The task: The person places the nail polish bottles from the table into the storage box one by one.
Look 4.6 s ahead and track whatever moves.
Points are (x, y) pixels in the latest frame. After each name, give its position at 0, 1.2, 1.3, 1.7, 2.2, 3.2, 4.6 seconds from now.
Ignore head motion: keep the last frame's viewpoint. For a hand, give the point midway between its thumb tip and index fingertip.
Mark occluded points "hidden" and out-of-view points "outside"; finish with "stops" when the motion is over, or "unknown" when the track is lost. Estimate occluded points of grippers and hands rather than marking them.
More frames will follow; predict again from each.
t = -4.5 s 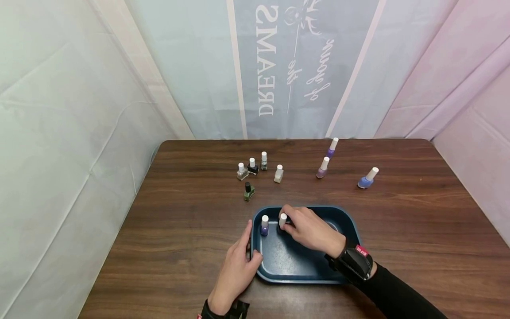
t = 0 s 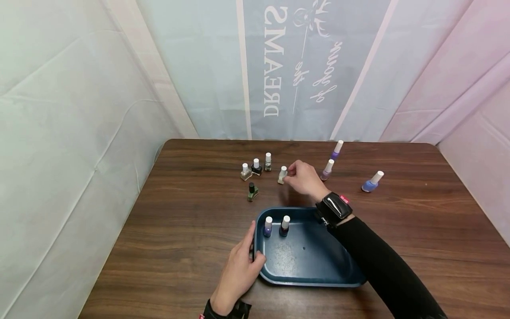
pale square nail polish bottle: (282, 175) (281, 174) (281, 174) (282, 174) (282, 174) (285, 178) (301, 189)
right hand: (291, 175) (288, 170) (288, 170) (288, 170) (288, 173) (292, 173) (304, 188)

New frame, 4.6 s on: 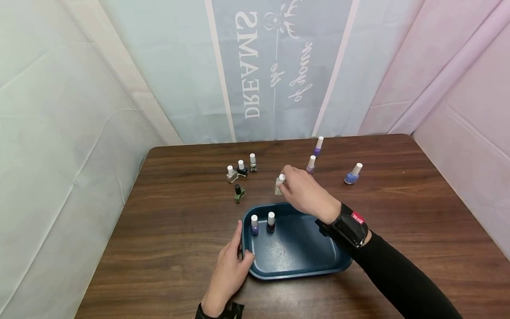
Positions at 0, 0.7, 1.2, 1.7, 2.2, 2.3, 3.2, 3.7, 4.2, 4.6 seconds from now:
pale square nail polish bottle: (280, 185) (287, 204) (288, 211) (288, 217) (287, 220) stops
right hand: (285, 184) (292, 206) (294, 213) (293, 218) (292, 222) (292, 223) (292, 223) (292, 224) (293, 223) (295, 219)

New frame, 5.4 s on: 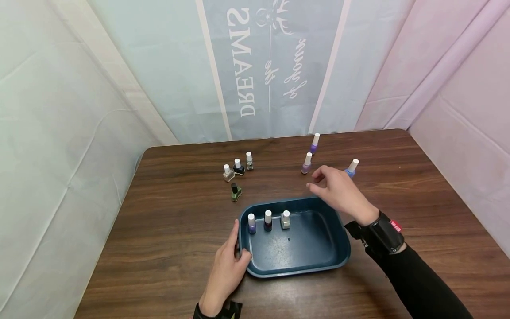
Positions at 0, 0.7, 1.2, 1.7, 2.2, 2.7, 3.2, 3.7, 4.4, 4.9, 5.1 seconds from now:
right hand: (316, 184) (320, 165) (315, 163) (314, 163) (314, 164) stops

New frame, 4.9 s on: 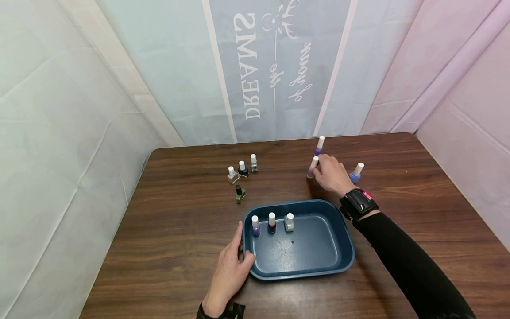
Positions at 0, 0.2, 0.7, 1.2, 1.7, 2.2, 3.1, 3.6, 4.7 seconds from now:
mauve nail polish bottle: (312, 167) (312, 167) (312, 168) (311, 170) (309, 175) (311, 180) (309, 196) (308, 203) (309, 217)
right hand: (317, 170) (317, 170) (317, 171) (316, 174) (313, 178) (315, 183) (313, 200) (312, 208) (313, 221)

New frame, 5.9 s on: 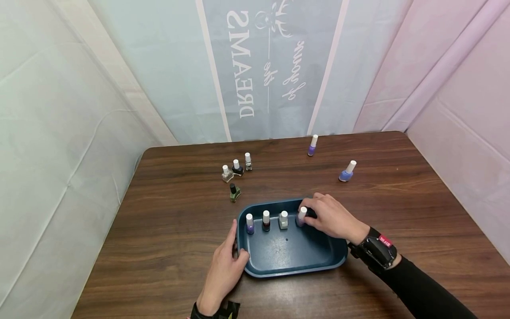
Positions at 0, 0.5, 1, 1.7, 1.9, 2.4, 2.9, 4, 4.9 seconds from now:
right hand: (305, 221) (305, 219) (310, 215) (335, 188) (344, 182) (361, 176) (357, 172) stops

